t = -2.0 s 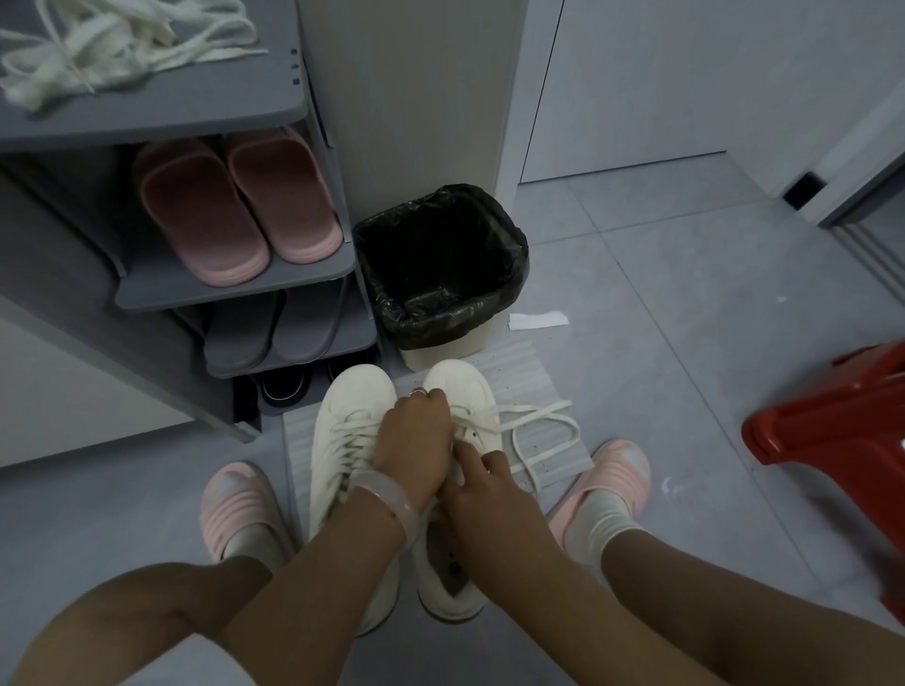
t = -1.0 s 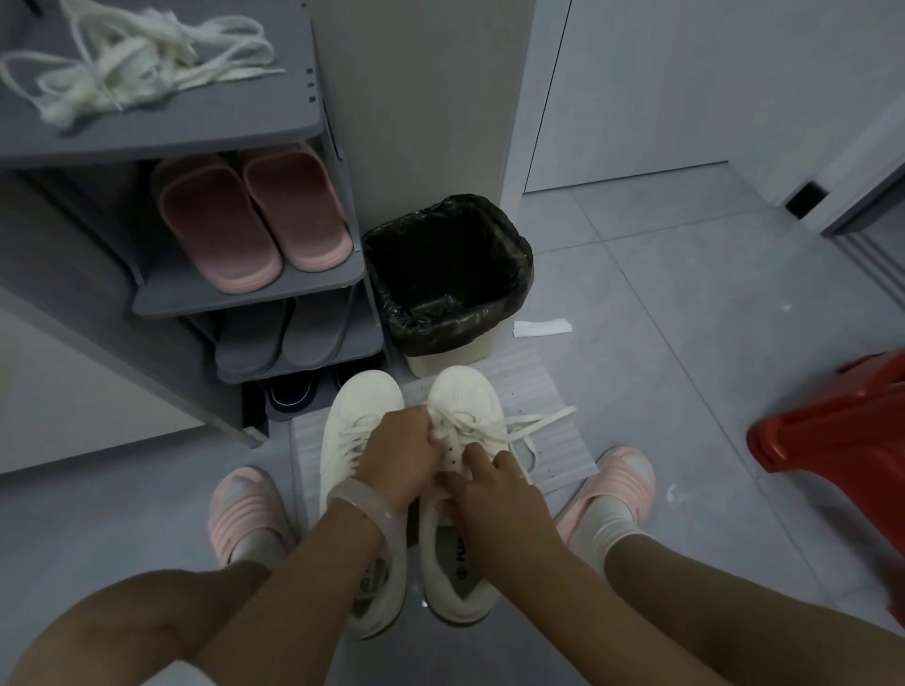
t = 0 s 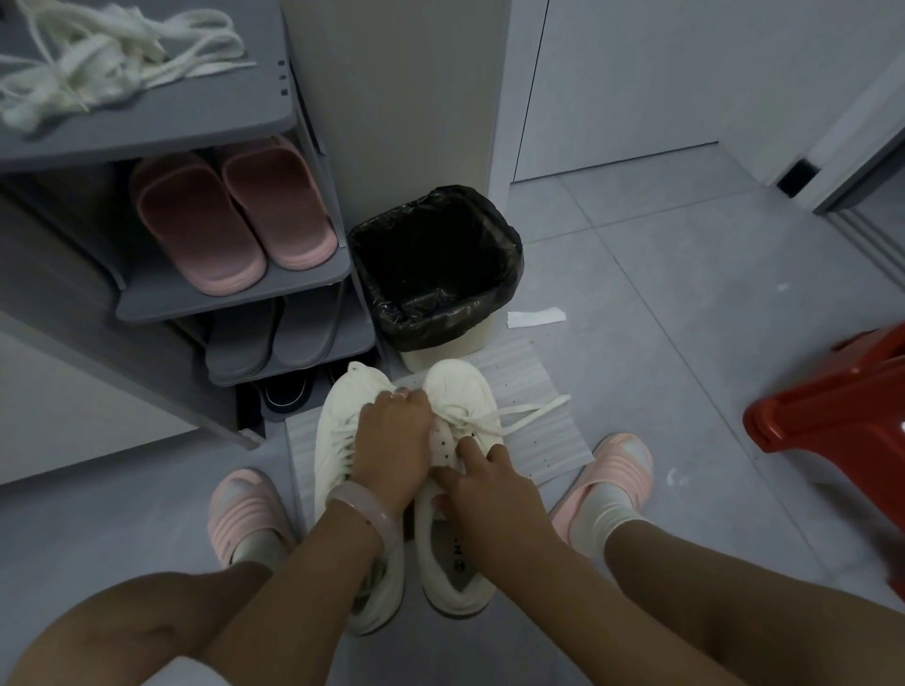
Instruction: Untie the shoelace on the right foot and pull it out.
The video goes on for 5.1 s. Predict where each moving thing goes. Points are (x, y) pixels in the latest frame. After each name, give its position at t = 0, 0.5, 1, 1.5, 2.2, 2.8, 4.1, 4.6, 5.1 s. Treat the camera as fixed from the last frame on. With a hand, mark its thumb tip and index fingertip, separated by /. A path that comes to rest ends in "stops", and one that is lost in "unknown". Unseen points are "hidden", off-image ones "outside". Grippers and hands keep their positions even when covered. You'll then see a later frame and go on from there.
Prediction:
white shoelace: (464, 420) (462, 423) (442, 413) (450, 411) (442, 411) (496, 422) (492, 432) (542, 417) (502, 431)
left hand: (420, 399)/(420, 399) (433, 411)/(438, 402) (315, 317)/(322, 318) (461, 452)/(441, 431) (445, 505)/(468, 436) (461, 497)/(485, 432) (453, 492)/(479, 430) (442, 473)/(453, 450) (460, 423)/(460, 414)
right hand: (435, 485)/(432, 457) (426, 592)/(443, 521) (414, 591)/(444, 520) (472, 409)/(464, 407) (457, 410)/(464, 416) (548, 353)/(546, 361) (504, 429)/(513, 446) (630, 430)/(655, 436) (516, 432)/(526, 446)

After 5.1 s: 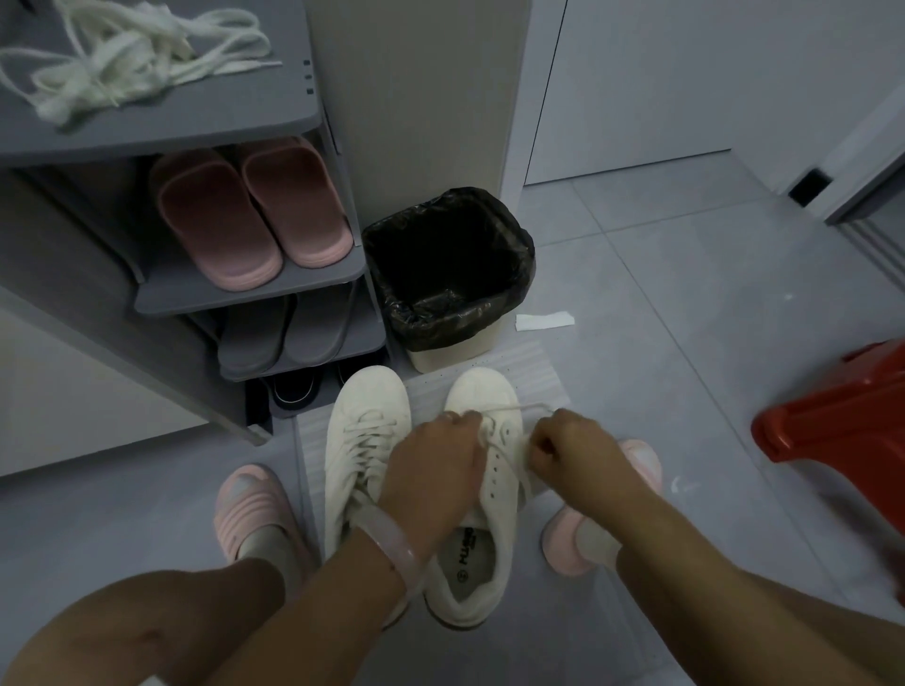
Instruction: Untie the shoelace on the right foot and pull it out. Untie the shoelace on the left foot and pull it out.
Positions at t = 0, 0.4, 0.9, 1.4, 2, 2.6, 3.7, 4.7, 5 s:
white sneaker: (475, 498) (474, 493) (474, 495) (469, 496) (462, 498) (462, 498) (462, 503) (534, 436) (524, 433)
white sneaker: (366, 491) (366, 491) (366, 491) (366, 491) (366, 491) (366, 491) (366, 501) (387, 492) (386, 492)
white shoelace: (515, 433) (516, 427) (509, 402) (355, 318) (473, 374) (484, 118) (403, 246) stops
left hand: (473, 423)/(473, 414) (460, 403)/(455, 405) (424, 349)/(437, 365) (195, 127)/(234, 142) (483, 343)/(506, 349) (326, 316)/(342, 294) (350, 454)/(327, 454) (382, 471)/(372, 459) (376, 454)/(374, 459)
right hand: (528, 434)/(537, 448) (457, 475)/(487, 456) (446, 479)/(478, 451) (444, 474)/(473, 444) (411, 422)/(430, 418) outside (466, 508)/(474, 430) (469, 434)/(459, 408) (404, 463)/(413, 467)

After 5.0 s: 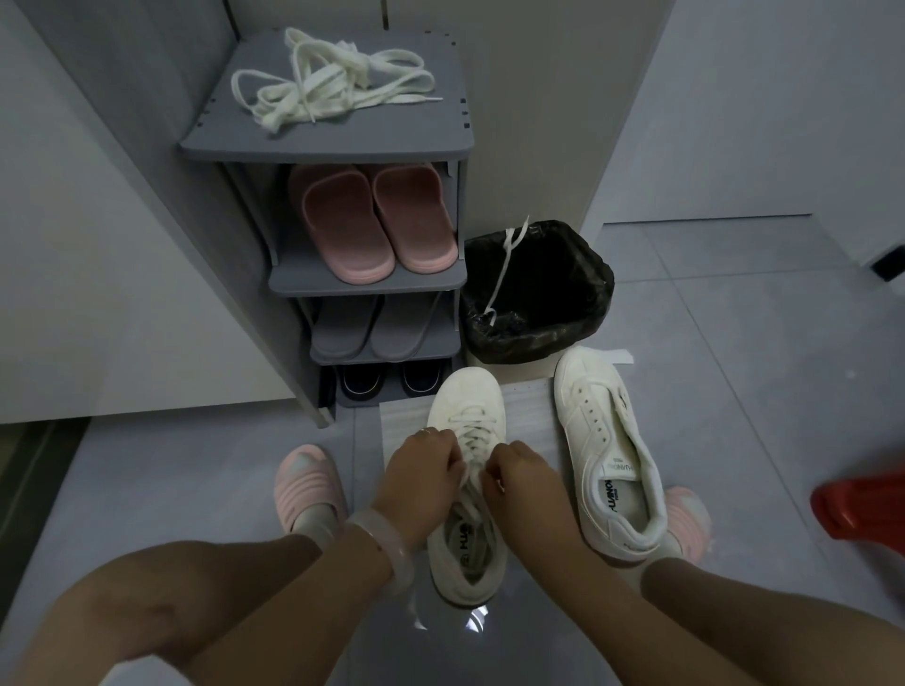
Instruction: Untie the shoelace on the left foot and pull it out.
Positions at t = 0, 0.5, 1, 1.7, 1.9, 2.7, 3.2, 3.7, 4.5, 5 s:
left hand: (460, 448)/(456, 454) (468, 434)/(450, 428) (460, 473)/(446, 462) (463, 463)/(445, 462) (446, 462)/(444, 462) (424, 396)/(424, 387) (467, 457)/(458, 459) (410, 424)/(405, 407) (444, 473)/(431, 482) (447, 474)/(431, 476)
right hand: (486, 461)/(490, 468) (492, 450)/(498, 459) (521, 442)/(512, 406) (511, 516)/(498, 477) (523, 473)/(514, 458) (456, 495)/(462, 456) (475, 478)/(462, 450) (498, 449)/(483, 437) (473, 459)/(488, 466) (471, 437)/(472, 458)

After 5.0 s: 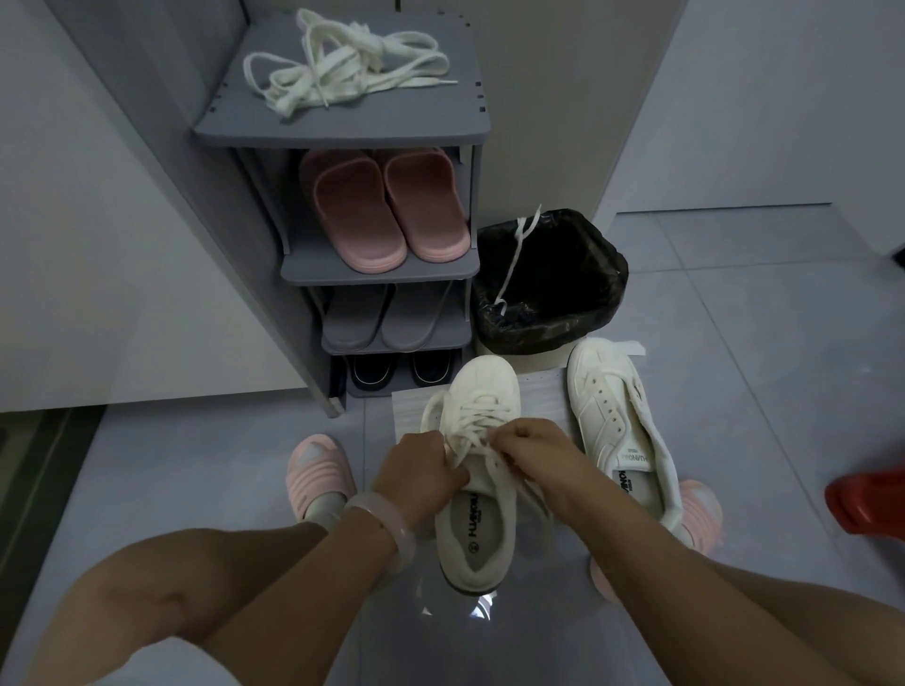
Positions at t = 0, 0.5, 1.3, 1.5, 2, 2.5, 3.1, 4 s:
white sneaker: (478, 474) (478, 475) (473, 477) (475, 478) (488, 461) (494, 463) (486, 470) (487, 466)
white shoelace: (475, 429) (497, 428) (489, 439) (484, 436) (497, 422) (504, 424) (503, 428) (500, 430)
left hand: (460, 463)/(445, 465) (447, 464)/(433, 471) (439, 465)/(423, 478) (454, 459)/(436, 477) (475, 458)/(456, 473) (483, 407)/(479, 404) (480, 456)/(467, 436) (476, 422)/(480, 440)
right hand: (484, 427)/(485, 448) (576, 393)/(590, 377) (565, 406)/(555, 381) (516, 496)/(511, 466) (569, 450)/(560, 432) (519, 422)/(526, 428) (568, 396)/(567, 378) (456, 598)/(475, 510)

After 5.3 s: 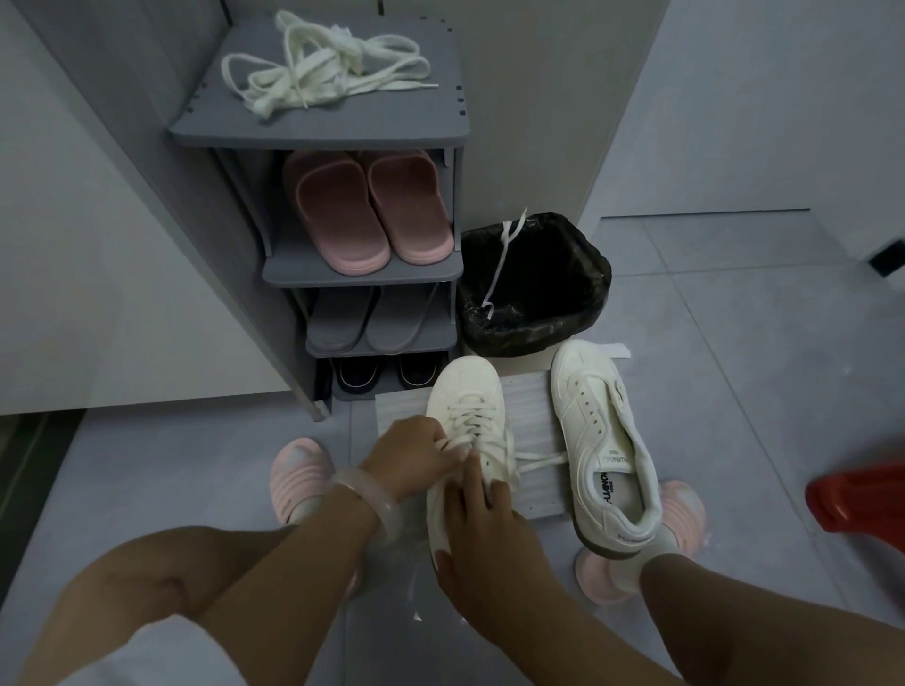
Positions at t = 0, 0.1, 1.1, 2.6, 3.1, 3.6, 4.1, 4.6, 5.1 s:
white shoelace: (477, 433) (476, 433) (456, 408) (461, 429) (490, 421) (466, 430) (469, 431) (477, 427) (486, 434)
left hand: (468, 445)/(450, 451) (465, 437)/(452, 447) (354, 282)/(362, 296) (434, 439)/(424, 433) (411, 441)/(415, 421) (422, 444)/(423, 431) (455, 442)/(428, 448) (457, 421)/(442, 426) (470, 420)/(470, 438)
right hand: (434, 604)/(460, 517) (434, 600)/(460, 512) (438, 621)/(463, 536) (471, 451)/(496, 459) (571, 398)/(580, 388) (496, 468)/(494, 451) (508, 488)/(500, 454) (505, 427)/(504, 396) (421, 565)/(441, 541)

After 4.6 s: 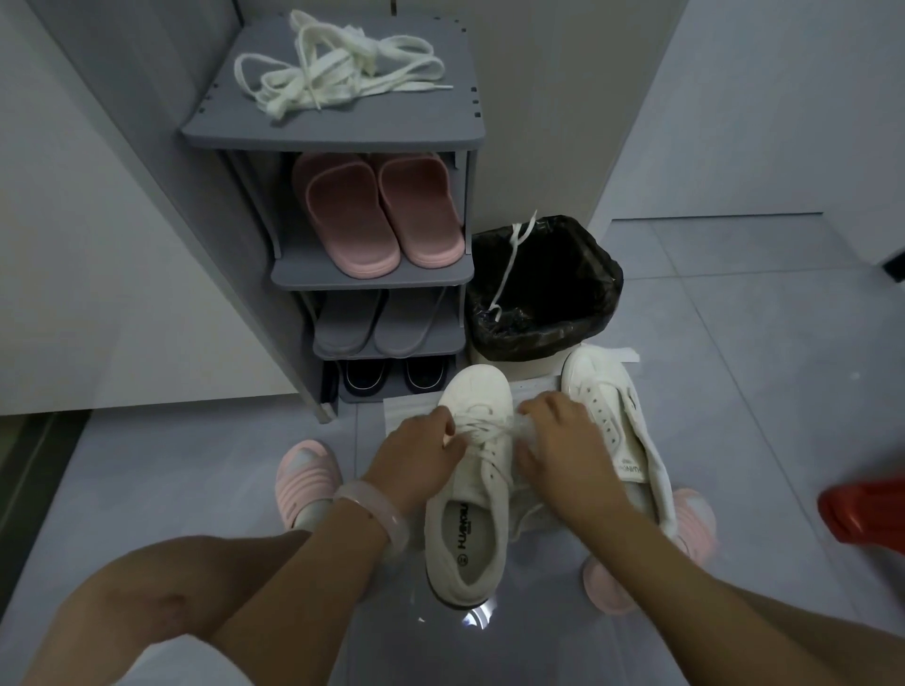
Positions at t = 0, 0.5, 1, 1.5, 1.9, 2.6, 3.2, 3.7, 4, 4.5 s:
white shoelace: (488, 434) (497, 442) (494, 438) (483, 438) (475, 430) (469, 407) (485, 430) (471, 428) (456, 428) (460, 433)
left hand: (467, 428)/(452, 432) (480, 427)/(480, 445) (463, 395)/(473, 430) (462, 445)/(452, 441) (401, 383)/(400, 354) (403, 335)/(406, 342) (448, 420)/(444, 427) (477, 463)/(447, 445) (454, 457)/(442, 437) (432, 452)/(430, 427)
right hand: (516, 435)/(515, 403) (431, 576)/(451, 550) (425, 545)/(433, 480) (425, 544)/(427, 481) (426, 542)/(427, 474) (430, 568)/(436, 502) (423, 560)/(429, 479) (498, 425)/(490, 422) (482, 430)/(470, 412) (466, 445)/(482, 463)

